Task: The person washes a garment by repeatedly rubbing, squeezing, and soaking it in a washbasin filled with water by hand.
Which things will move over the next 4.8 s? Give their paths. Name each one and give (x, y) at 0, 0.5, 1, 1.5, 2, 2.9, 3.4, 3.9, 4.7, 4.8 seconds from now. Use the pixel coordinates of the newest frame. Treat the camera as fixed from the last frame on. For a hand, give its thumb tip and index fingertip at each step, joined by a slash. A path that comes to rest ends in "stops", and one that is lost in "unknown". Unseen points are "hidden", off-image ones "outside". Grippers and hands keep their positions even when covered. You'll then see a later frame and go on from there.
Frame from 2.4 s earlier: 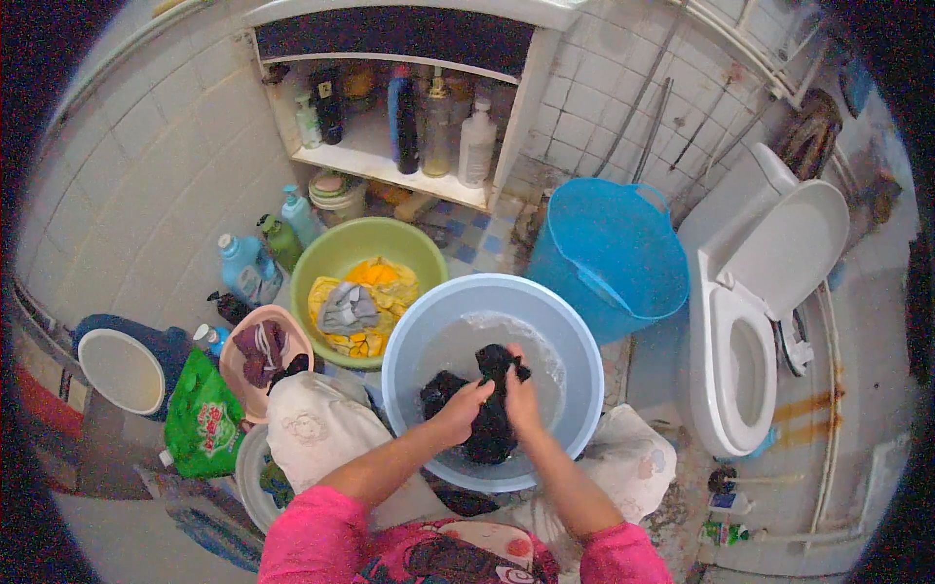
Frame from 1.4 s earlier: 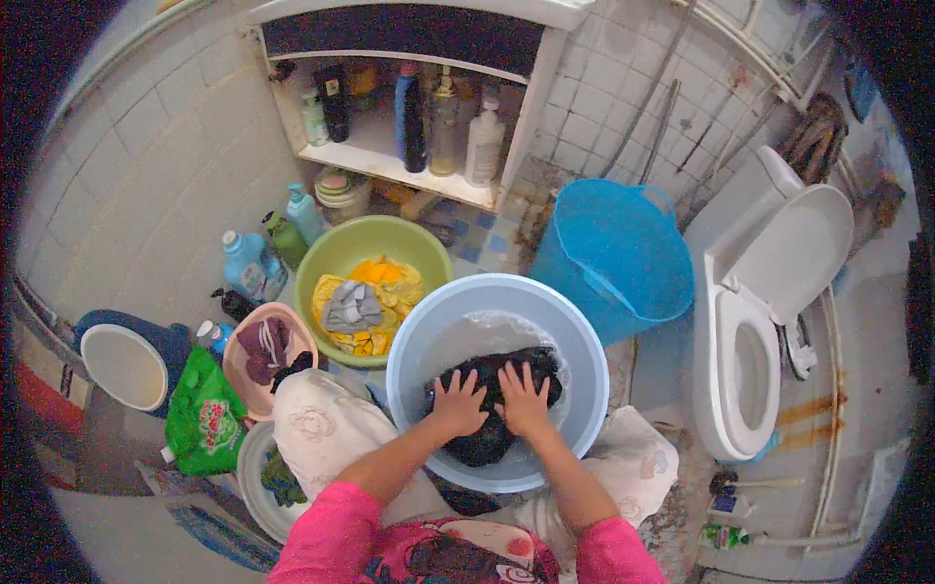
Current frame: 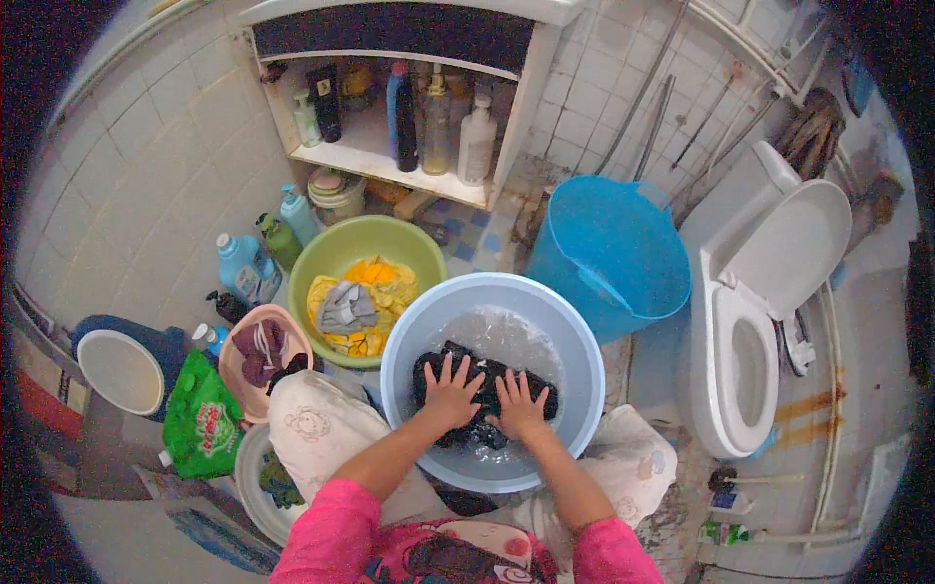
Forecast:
black garment: (485, 394) (474, 403) (484, 393) (495, 392) (485, 401) (498, 404) (501, 408) (497, 405) (504, 398) (508, 396)
left hand: (477, 405)/(482, 372) (458, 413)/(465, 370) (475, 398)/(484, 347) (481, 354)/(489, 353) (478, 356)/(480, 354) (500, 371)/(505, 369) (500, 375)/(510, 377) (492, 368)/(505, 374) (513, 395)/(494, 353) (511, 406)/(492, 356)
right hand: (490, 416)/(501, 378) (484, 409)/(489, 366) (515, 384)/(505, 364) (511, 359)/(523, 342) (494, 379)/(496, 347) (517, 359)/(518, 330) (520, 364)/(518, 339) (521, 359)/(520, 339) (538, 350)/(528, 345) (544, 345)/(531, 343)

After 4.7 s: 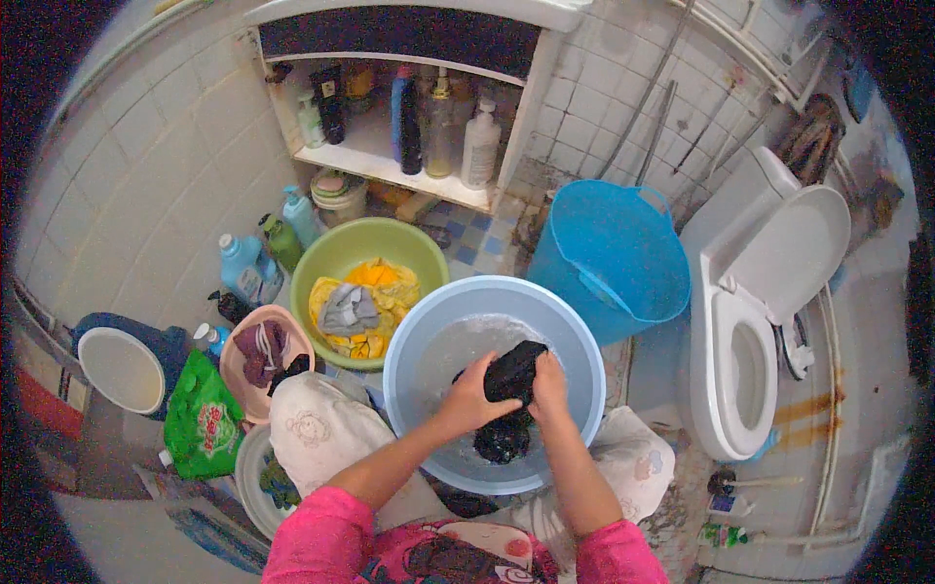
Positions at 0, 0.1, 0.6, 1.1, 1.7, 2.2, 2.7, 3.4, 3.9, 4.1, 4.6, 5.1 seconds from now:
left hand: (516, 397)/(497, 356) (514, 408)/(495, 358) (503, 368)/(504, 362) (503, 378)/(500, 368) (488, 367)/(488, 365) (498, 380)/(494, 375) (495, 376)/(503, 374) (467, 357)/(475, 351) (474, 366)/(483, 360) (499, 375)/(504, 385) (482, 372)/(495, 378) (511, 388)/(511, 374)
right hand: (541, 352)/(531, 348) (547, 348)/(534, 346) (561, 349)/(549, 346) (538, 359)/(542, 344) (522, 373)/(524, 350) (531, 366)/(545, 343) (522, 369)/(526, 348) (474, 396)/(471, 365) (470, 394)/(465, 365) (530, 362)/(524, 344) (517, 365)/(513, 344) (539, 363)/(534, 354)

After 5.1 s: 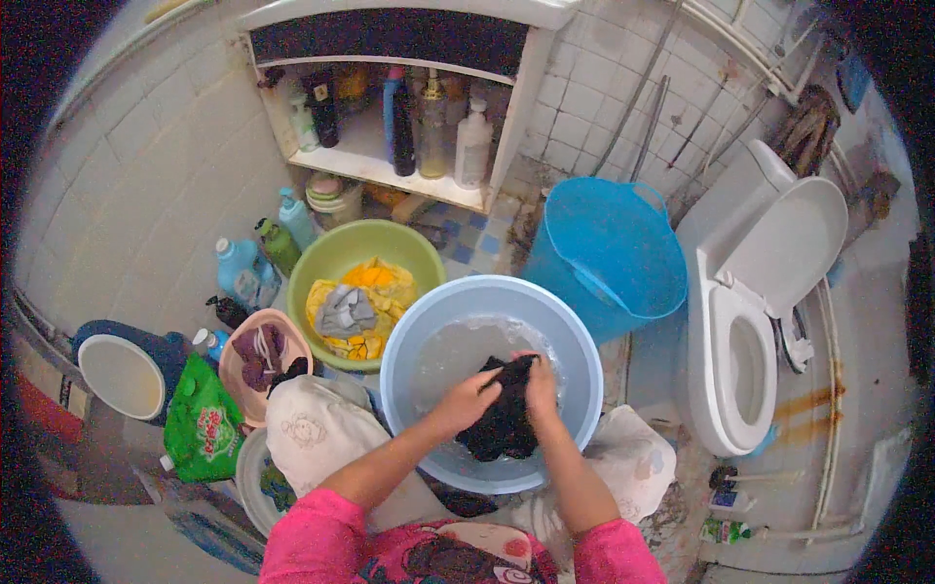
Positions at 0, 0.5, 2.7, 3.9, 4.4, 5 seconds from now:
black garment: (500, 412) (505, 390) (482, 407) (487, 408) stops
left hand: (501, 387)/(501, 373) (476, 353)/(480, 351) (464, 363)/(479, 358) (468, 364)/(482, 366) (466, 363)/(477, 364) (496, 383)/(488, 352)
right hand: (529, 361)/(523, 352) (554, 344)/(540, 338) (489, 375)/(482, 362) (497, 369)/(492, 356) (510, 367)/(508, 352) (493, 380)/(497, 358)

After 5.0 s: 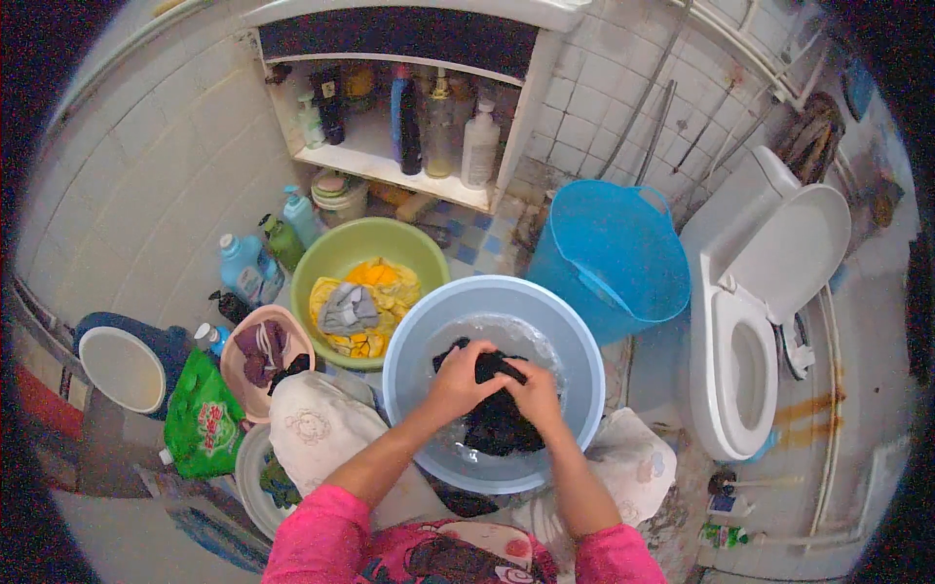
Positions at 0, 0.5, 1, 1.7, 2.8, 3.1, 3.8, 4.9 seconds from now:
black garment: (495, 404) (530, 381) (500, 385) (495, 401) (498, 377) (480, 386) (477, 396) (524, 349)
left hand: (502, 383)/(495, 353) (486, 379)/(487, 359) (450, 346)/(454, 337) (463, 381)/(469, 362) (429, 323)/(420, 313) (425, 320)/(416, 314) (485, 371)/(473, 351) (468, 307)/(472, 263)
right hand: (499, 381)/(504, 358) (595, 337)/(591, 324) (575, 347)/(579, 338) (521, 382)/(523, 364) (596, 350)/(600, 346) (555, 409)/(558, 382) (502, 404)/(497, 370) (588, 333)/(599, 315)

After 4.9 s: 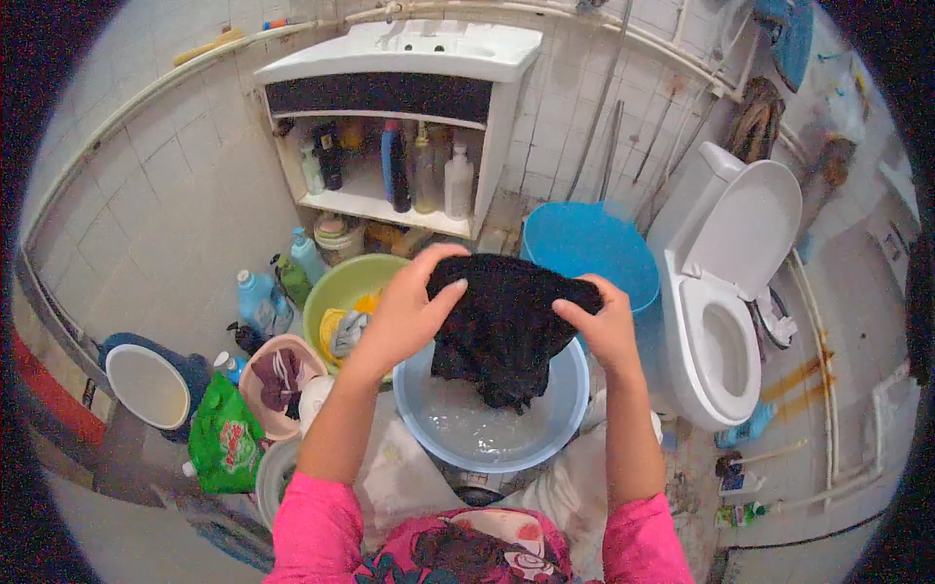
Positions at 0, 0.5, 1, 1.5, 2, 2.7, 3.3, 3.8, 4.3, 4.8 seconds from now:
black garment: (504, 321) (489, 391) (490, 400) (491, 393) (502, 395) (497, 402) (501, 406) (503, 405) (505, 399) (504, 393)
left hand: (458, 288)/(458, 258) (479, 391)/(485, 369) (481, 395)/(481, 383) (474, 353)/(468, 349) (494, 378)/(480, 372) (459, 356)/(477, 361) (490, 388)/(497, 375) (491, 376)/(496, 378) (483, 389)/(484, 365) (490, 362)/(488, 363)
right hand: (554, 307)/(563, 294) (499, 402)/(499, 371) (492, 410)/(499, 374) (517, 385)/(517, 370) (521, 361)/(524, 352) (471, 392)/(472, 365) (509, 367)/(514, 348) (509, 365)/(516, 346) (527, 355)/(526, 345) (538, 347)/(530, 347)

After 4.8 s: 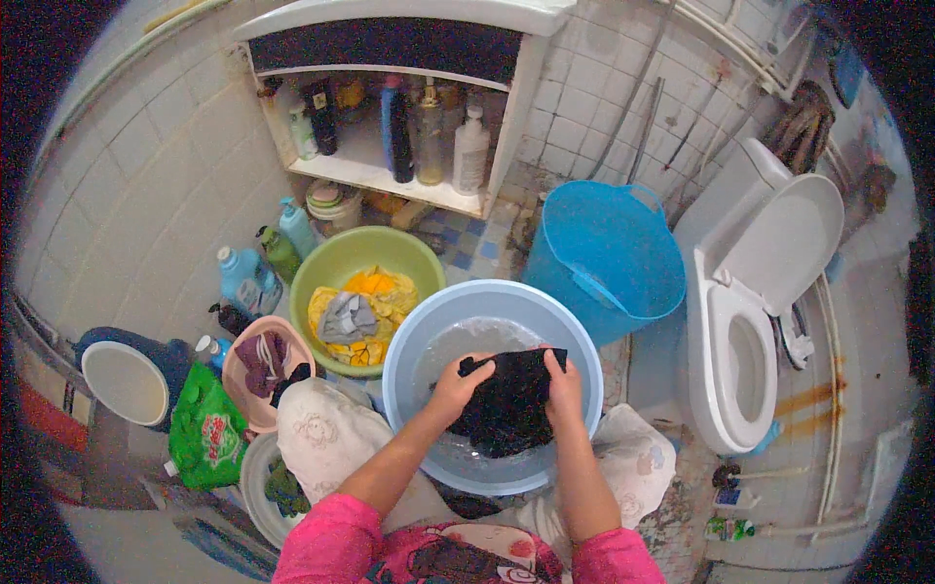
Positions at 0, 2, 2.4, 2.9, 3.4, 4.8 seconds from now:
black garment: (507, 403) (498, 411) (505, 410) (491, 410) (488, 411) (506, 398)
left hand: (494, 369)/(492, 367) (459, 361)/(479, 363) (491, 375)/(486, 364) (479, 411)/(471, 389) (459, 390)/(461, 369) (484, 374)/(472, 364)
right hand: (549, 353)/(540, 351) (480, 401)/(479, 375) (545, 358)/(541, 352) (489, 413)/(498, 390) (510, 403)/(518, 377) (545, 377)/(549, 361)

